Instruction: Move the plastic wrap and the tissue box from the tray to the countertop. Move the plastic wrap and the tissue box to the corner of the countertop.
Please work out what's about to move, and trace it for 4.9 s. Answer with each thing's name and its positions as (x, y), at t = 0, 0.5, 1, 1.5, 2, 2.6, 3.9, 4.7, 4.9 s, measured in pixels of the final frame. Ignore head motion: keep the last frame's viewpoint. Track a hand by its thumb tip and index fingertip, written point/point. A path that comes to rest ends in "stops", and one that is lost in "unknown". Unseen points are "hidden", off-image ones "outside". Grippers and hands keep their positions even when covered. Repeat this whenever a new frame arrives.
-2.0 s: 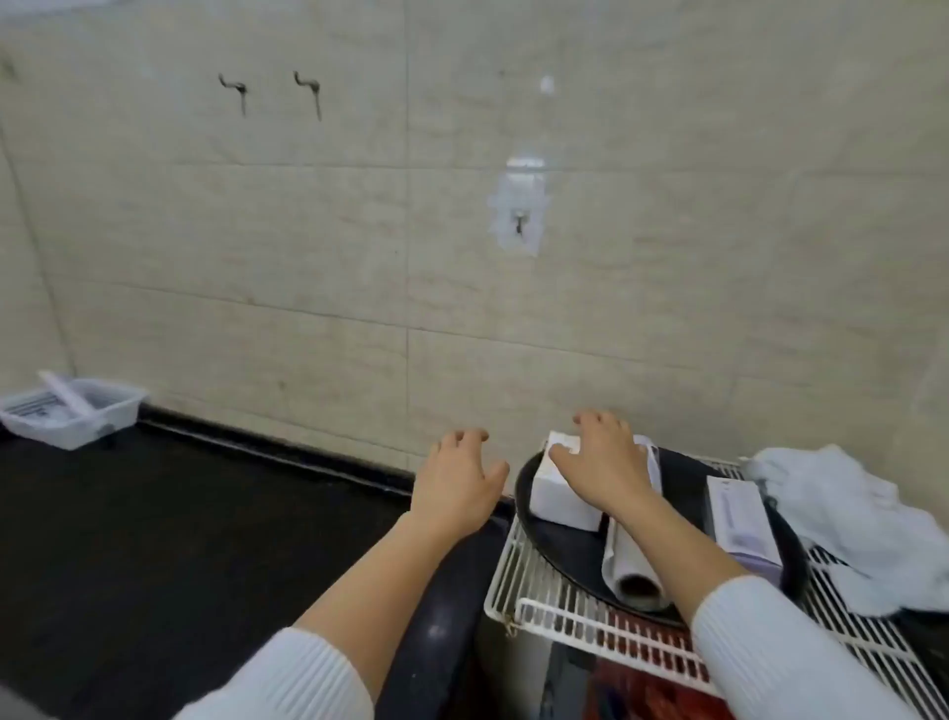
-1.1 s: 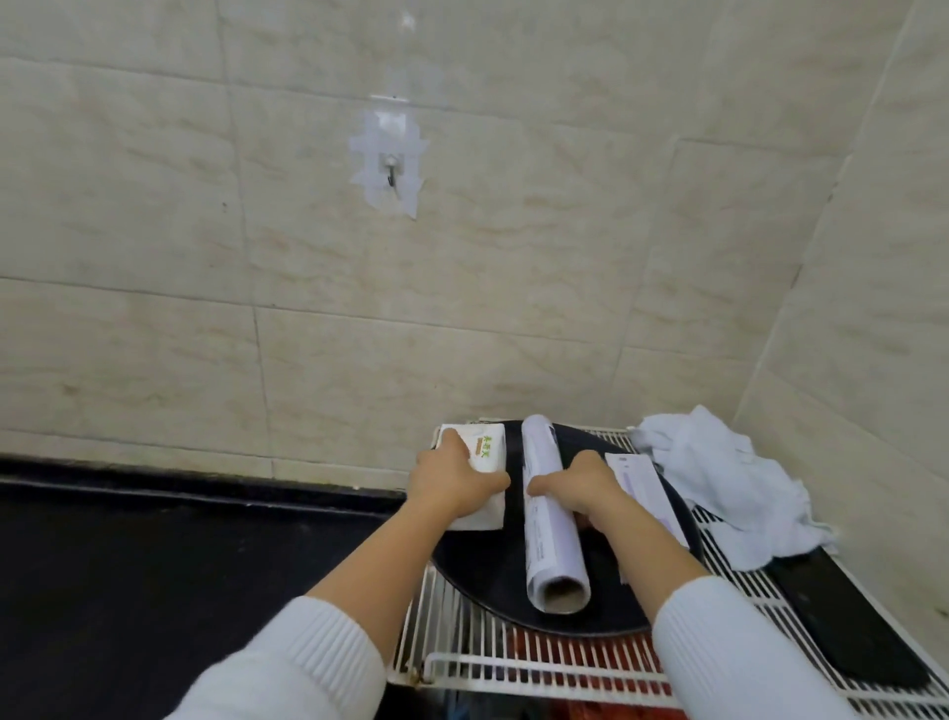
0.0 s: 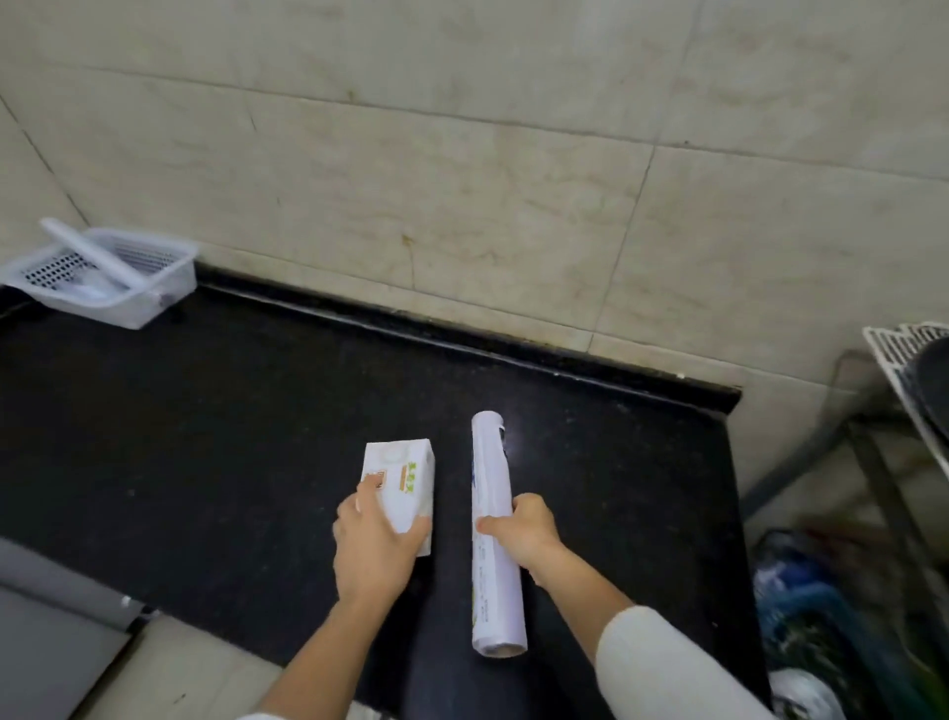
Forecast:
full white tissue pack: (400, 490) (403, 485) (414, 495) (414, 495) (414, 495) (414, 495) (401, 493) (80, 472) outside
thick plastic wrap roll: (495, 534) (486, 545) (498, 515) (498, 515) (498, 515) (498, 515) (478, 542) (136, 482) (17, 472)
printed plastic wrap sleeve: (495, 534) (486, 545) (496, 514) (496, 514) (496, 514) (496, 514) (479, 541) (139, 482) (21, 473)
purple and white cardboard box: outside outside outside outside outside (587, 528) (580, 548) stops
left hand: (423, 516)/(375, 475) (439, 485)/(414, 459) (879, 399)/(884, 377) outside outside (458, 573)/(437, 543) (431, 525)/(381, 488) (50, 485)/(21, 456) outside
right hand: (478, 523)/(499, 516) (485, 503)/(526, 484) outside outside outside (576, 526)/(595, 470) (451, 551)/(511, 511) (126, 479)/(175, 472) (13, 477)/(65, 466)

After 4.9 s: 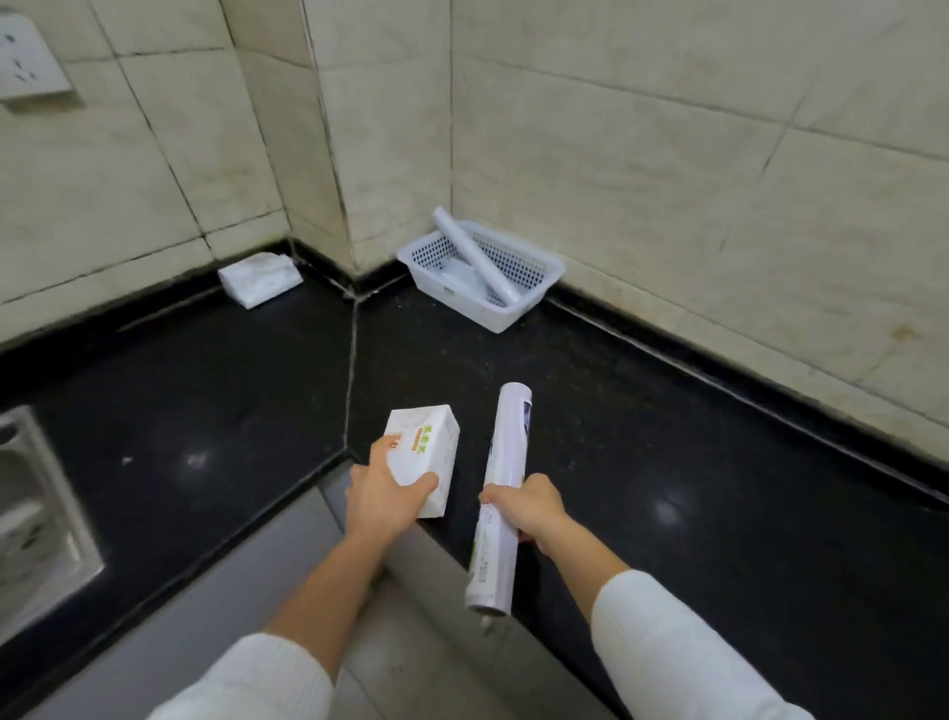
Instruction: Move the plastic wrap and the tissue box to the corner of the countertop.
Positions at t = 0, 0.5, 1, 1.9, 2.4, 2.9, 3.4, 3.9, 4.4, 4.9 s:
full white tissue pack: (421, 456) (348, 350) (330, 313) (285, 292) stops
thick plastic wrap roll: (501, 497) (408, 374) (385, 356) (381, 351) (387, 343) stops
printed plastic wrap sleeve: (501, 497) (404, 369) (378, 347) (371, 337) (369, 364) stops
purple and white cardboard box: outside outside outside outside outside outside outside outside (846, 632) (500, 471)
left hand: (432, 474)/(394, 435) (354, 359)/(320, 336) (329, 331)/(302, 299) (325, 307)/(321, 286) (507, 401)/(514, 379) (808, 714)/(802, 659) outside outside (754, 674)/(718, 606) (424, 483)/(414, 463)
right hand: (480, 493)/(509, 490) (389, 371)/(419, 373) (367, 354)/(405, 355) (377, 336)/(413, 343) (536, 424)/(574, 429) outside outside outside (897, 689)/(939, 683) (492, 499)/(524, 482)

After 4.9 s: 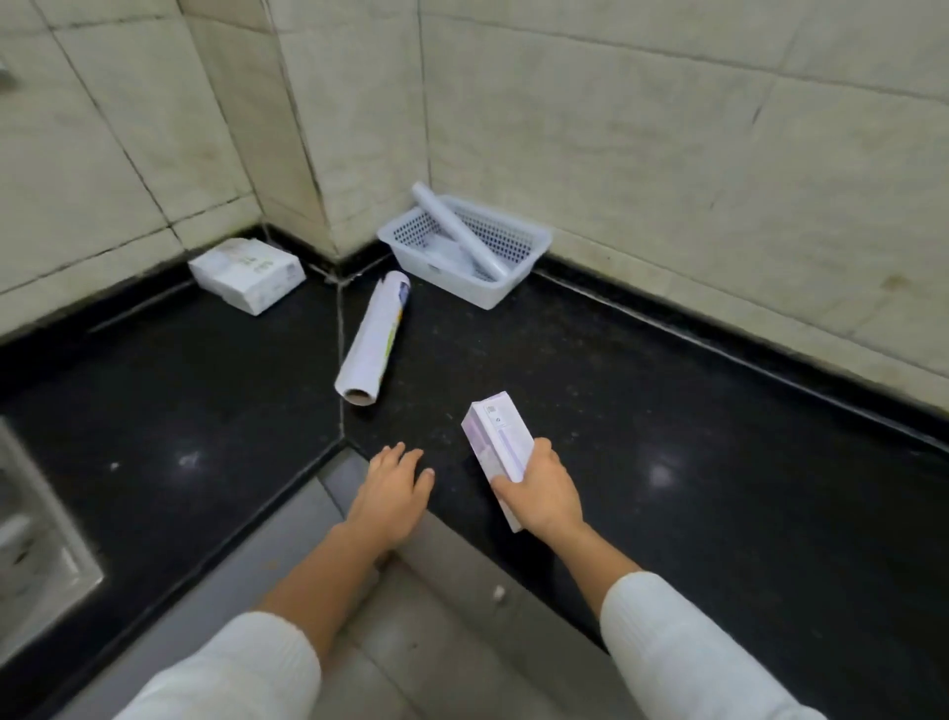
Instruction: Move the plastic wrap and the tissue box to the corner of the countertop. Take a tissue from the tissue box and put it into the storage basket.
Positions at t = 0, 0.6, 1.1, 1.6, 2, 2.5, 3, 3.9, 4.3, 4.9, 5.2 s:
purple and white cardboard box: (501, 448) (406, 335) (390, 298) (387, 310) (390, 289) (403, 282) (401, 260) (400, 247) (382, 237) (386, 227) (425, 235)
folded bundle of clear plastic bags: hidden hidden hidden hidden hidden hidden hidden (433, 230) (433, 233) (470, 222) (527, 207)
left hand: (426, 466)/(415, 447) (396, 301)/(381, 300) (387, 269)/(389, 234) (380, 279)/(400, 252) (393, 275)/(393, 226) (400, 277)/(405, 232) (399, 274)/(399, 227) (400, 265)/(397, 215) (378, 255)/(375, 202) (386, 248)/(380, 203) (429, 253)/(423, 202)
right hand: (497, 477)/(527, 458) (394, 331)/(397, 301) (397, 244)/(396, 232) (423, 223)/(419, 226) (403, 245)/(409, 240) (430, 249)/(419, 246) (395, 236)/(405, 230) (405, 245)/(399, 227) (447, 235)/(448, 244) (474, 223)/(481, 225) (527, 215)/(529, 220)

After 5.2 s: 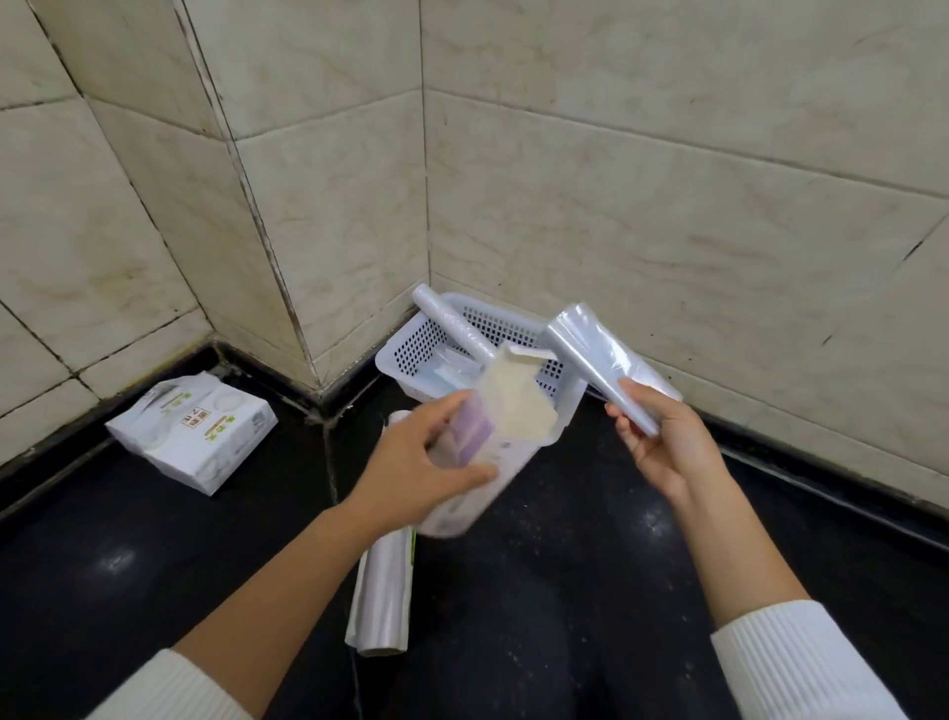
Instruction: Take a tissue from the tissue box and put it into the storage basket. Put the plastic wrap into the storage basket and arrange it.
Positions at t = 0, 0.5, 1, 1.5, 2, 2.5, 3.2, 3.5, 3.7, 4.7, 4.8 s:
thick plastic wrap roll: (385, 567) (385, 567) (385, 567) (385, 567) (385, 567) (350, 530) (441, 321) (465, 324) (457, 334) (448, 330) (465, 352)
printed plastic wrap sleeve: (363, 579) (363, 579) (363, 579) (363, 579) (363, 579) (318, 572) (395, 511) stops
purple and white cardboard box: (486, 442) (563, 552) (539, 558) (539, 558) (539, 558) (539, 558) (539, 558) hidden hidden hidden hidden
folded bundle of clear plastic bags: (611, 368) (578, 387) (506, 391) (491, 413) stops
left hand: (495, 470)/(479, 392) (567, 583)/(572, 509) (456, 408)/(446, 380) (449, 407)/(443, 375) (368, 522)/(353, 489) (353, 577)/(359, 560) (389, 429)/(377, 395) (426, 399)/(415, 364) (429, 405)/(418, 366) (370, 402)/(355, 360) (329, 403)/(312, 365)
right hand: (617, 384)/(613, 383) (584, 389)/(589, 391) (508, 383)/(523, 375) (517, 404)/(520, 399) (405, 482)/(398, 479) (366, 532)/(407, 527) (460, 346)/(488, 357) (478, 357)/(490, 351) (476, 372)/(486, 353) (426, 346)/(443, 325) (382, 348)/(398, 331)

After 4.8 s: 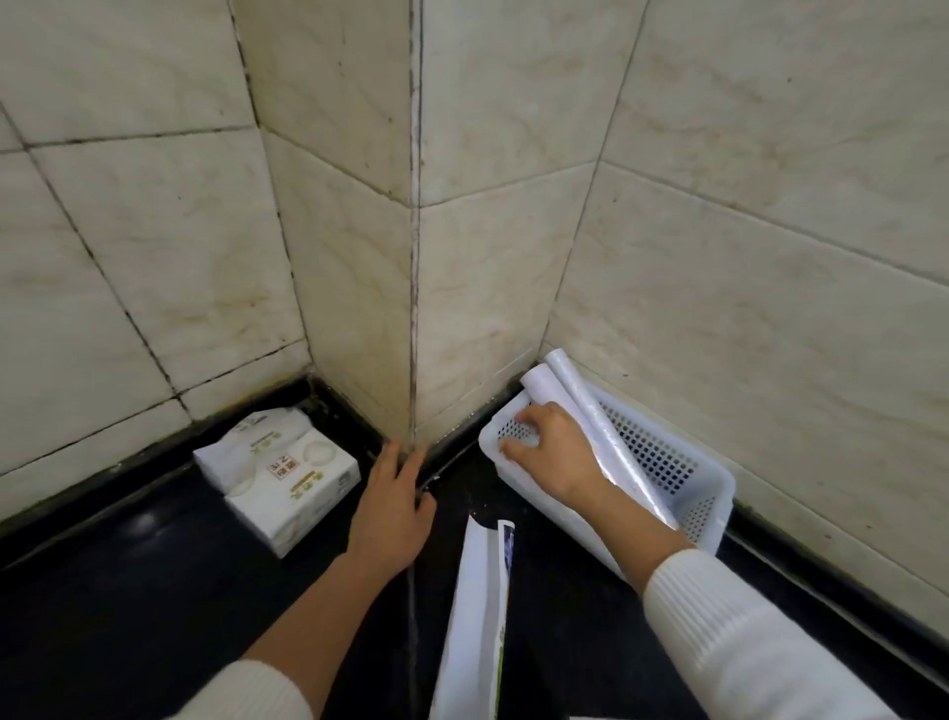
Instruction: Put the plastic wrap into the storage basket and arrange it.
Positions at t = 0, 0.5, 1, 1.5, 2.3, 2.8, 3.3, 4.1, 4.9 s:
full white tissue pack: (292, 490) (296, 489) (298, 483) (303, 441) stops
thick plastic wrap roll: (581, 430) (581, 430) (581, 430) (581, 430) (581, 430) (586, 441) (625, 414) (600, 399) (608, 422)
opened white tissue pack: (252, 445) (253, 443) (259, 408) (279, 390) stops
thin plastic wrap roll: (609, 436) (609, 436) (609, 436) (609, 436) (609, 436) (609, 436) (609, 436) (597, 449) (587, 436)
left hand: (429, 486)/(417, 437) (228, 487)/(226, 457) (228, 425)/(228, 419) (253, 412)/(248, 402) (477, 513)/(475, 468) (551, 491)/(543, 475) (576, 447)/(568, 410) (561, 439)/(570, 408) (536, 474)/(574, 431)
right hand: (502, 439)/(518, 417) (292, 521)/(307, 474) (298, 504)/(307, 465) (311, 428)/(318, 430) (550, 487)/(544, 496) (605, 476)/(613, 463) (625, 449)/(638, 427) (614, 433)/(623, 410) (602, 546)/(611, 512)

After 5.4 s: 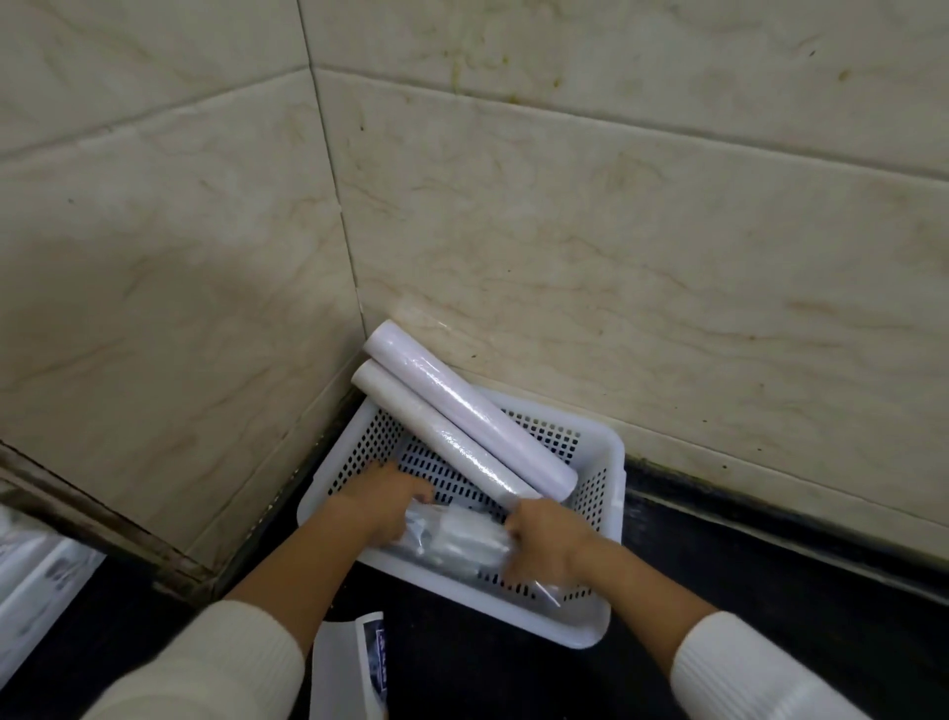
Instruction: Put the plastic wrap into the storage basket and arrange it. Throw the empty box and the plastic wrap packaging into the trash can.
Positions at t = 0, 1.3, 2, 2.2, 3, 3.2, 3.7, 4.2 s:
printed plastic wrap sleeve: (348, 668) (348, 668) (348, 668) (348, 668) outside hidden hidden hidden
folded bundle of clear plastic bags: (472, 542) (423, 522) (443, 535) (443, 535) hidden hidden hidden hidden
left hand: (399, 524)/(432, 499) (343, 509)/(311, 466) (376, 685)/(331, 635) outside outside unknown
right hand: (503, 570)/(513, 563) (404, 548)/(423, 501) (486, 631)/(491, 602) outside outside unknown

